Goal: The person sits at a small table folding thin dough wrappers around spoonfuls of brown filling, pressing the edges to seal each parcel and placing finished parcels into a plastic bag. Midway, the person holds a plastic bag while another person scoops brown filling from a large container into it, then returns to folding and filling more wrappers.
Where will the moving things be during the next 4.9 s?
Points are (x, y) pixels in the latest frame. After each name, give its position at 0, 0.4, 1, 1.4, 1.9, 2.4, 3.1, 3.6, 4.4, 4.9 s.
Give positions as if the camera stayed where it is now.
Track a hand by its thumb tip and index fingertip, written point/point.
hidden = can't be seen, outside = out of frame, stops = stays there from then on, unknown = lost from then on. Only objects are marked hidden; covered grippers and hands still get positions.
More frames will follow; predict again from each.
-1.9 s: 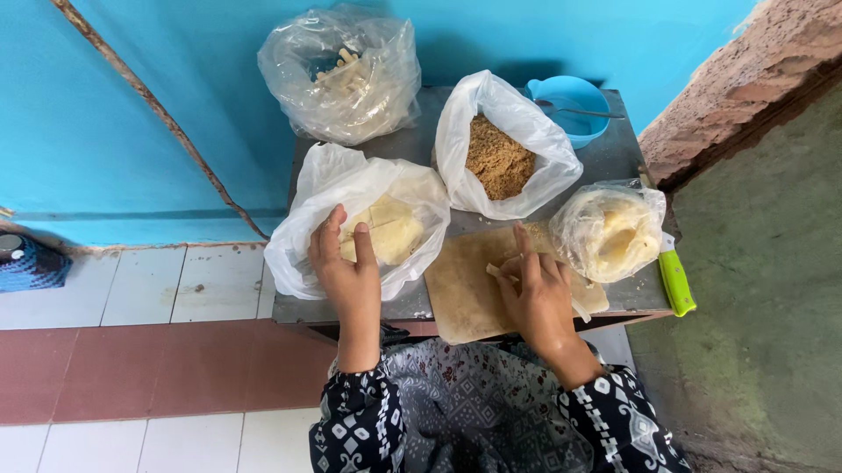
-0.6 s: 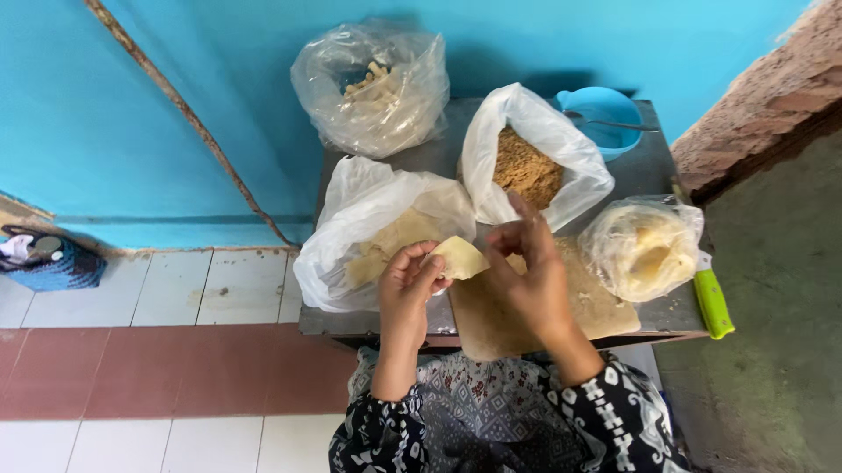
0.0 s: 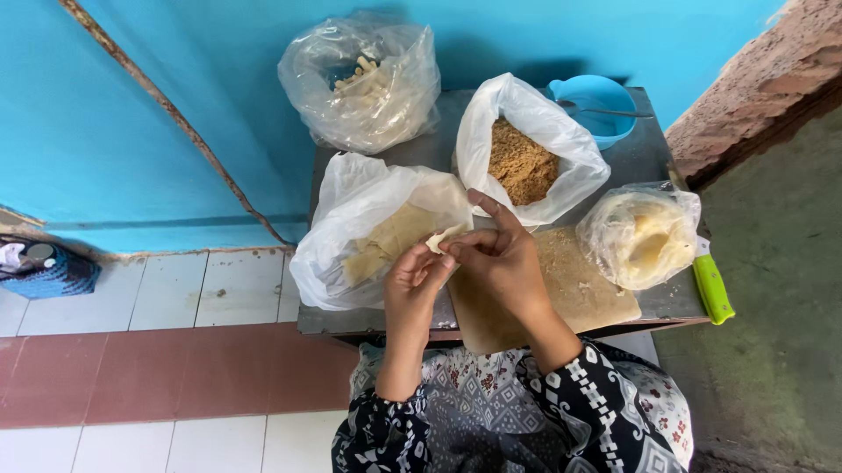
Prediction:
thin dough wrapper (rolled into a parcel): (445, 239) (436, 233) (438, 243) (437, 241) (444, 250) (371, 262) (486, 280) (481, 279) (490, 291) (502, 295)
thin pale dough wrapper: hidden hidden hidden hidden (460, 239) (393, 236) hidden hidden hidden hidden
left hand: (448, 259)/(444, 236) (437, 255)/(431, 224) (433, 252)/(436, 244) (425, 250)/(436, 243) (425, 252)/(426, 245) (348, 252)/(339, 248) (473, 279)/(465, 252) (460, 286)/(451, 258) (473, 291)/(463, 261) (479, 289)/(468, 266)
right hand: (458, 249)/(473, 196) (450, 248)/(476, 192) (451, 254)/(471, 202) (451, 248)/(475, 192) (478, 229)/(501, 193) (414, 257)/(407, 218) (513, 274)/(536, 227) (583, 291)/(574, 256) (513, 299)/(488, 263) (481, 271)/(455, 200)

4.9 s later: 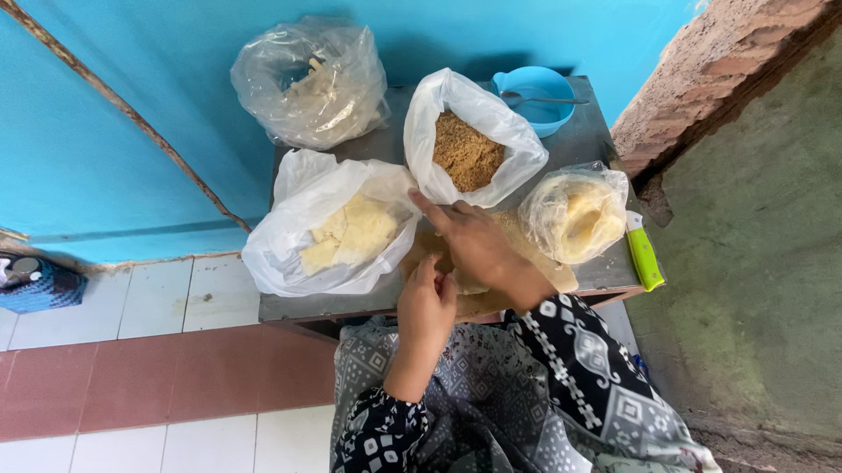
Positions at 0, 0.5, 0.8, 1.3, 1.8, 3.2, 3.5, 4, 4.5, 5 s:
small white plastic spoon: (470, 209) (479, 200) (485, 198) (496, 194) (491, 182) (493, 281) (491, 282) (491, 171) stops
left hand: (451, 277)/(439, 255) (453, 287)/(444, 265) (457, 289)/(450, 269) (456, 284)/(449, 265) (463, 231)/(455, 232) (453, 288)/(444, 288) (458, 288)/(450, 289) (462, 286)/(462, 273) (472, 294)/(467, 288) (473, 296)/(470, 283)
right hand: (451, 259)/(420, 193) (472, 184)/(468, 119) (465, 232)/(438, 189) (513, 246)/(504, 217) (508, 195)/(517, 141) (515, 296)/(512, 271) (519, 336)/(501, 299) (513, 199)/(514, 150) (495, 287)/(505, 236) (484, 298)/(483, 248)

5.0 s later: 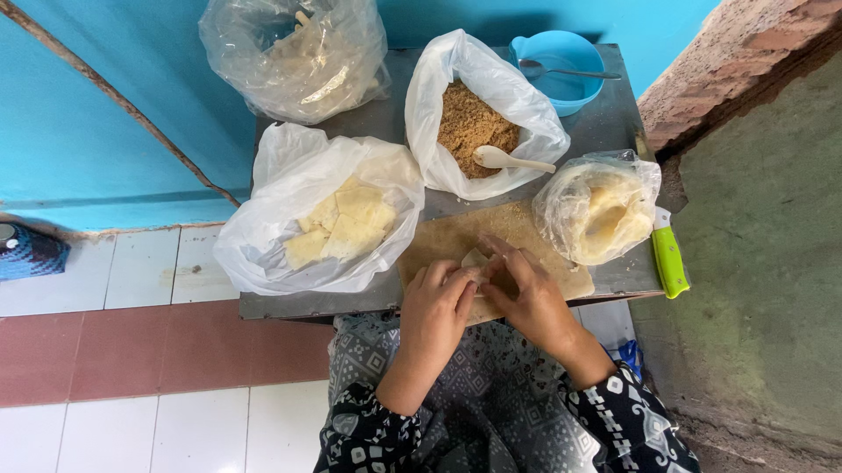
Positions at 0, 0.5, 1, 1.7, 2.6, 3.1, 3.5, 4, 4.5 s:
thin dough wrapper (rolled into a parcel): (475, 268) (470, 267) (467, 261) (467, 265) (463, 257) (464, 253) (464, 249) (463, 244) hidden
left hand: (473, 286)/(470, 272) (467, 299)/(464, 283) (456, 275)/(453, 270) (453, 281)/(449, 269) (452, 268)/(448, 261) (440, 273)/(443, 246) (450, 268)/(446, 229) (322, 205)/(304, 172) (335, 229)/(333, 221)
right hand: (485, 288)/(486, 236) (480, 292)/(479, 258) (473, 272)/(483, 243) (468, 280)/(468, 252) (464, 269)/(465, 240) (469, 258)/(467, 224) (461, 262)/(460, 225) (470, 248)/(471, 199) (359, 48)/outside

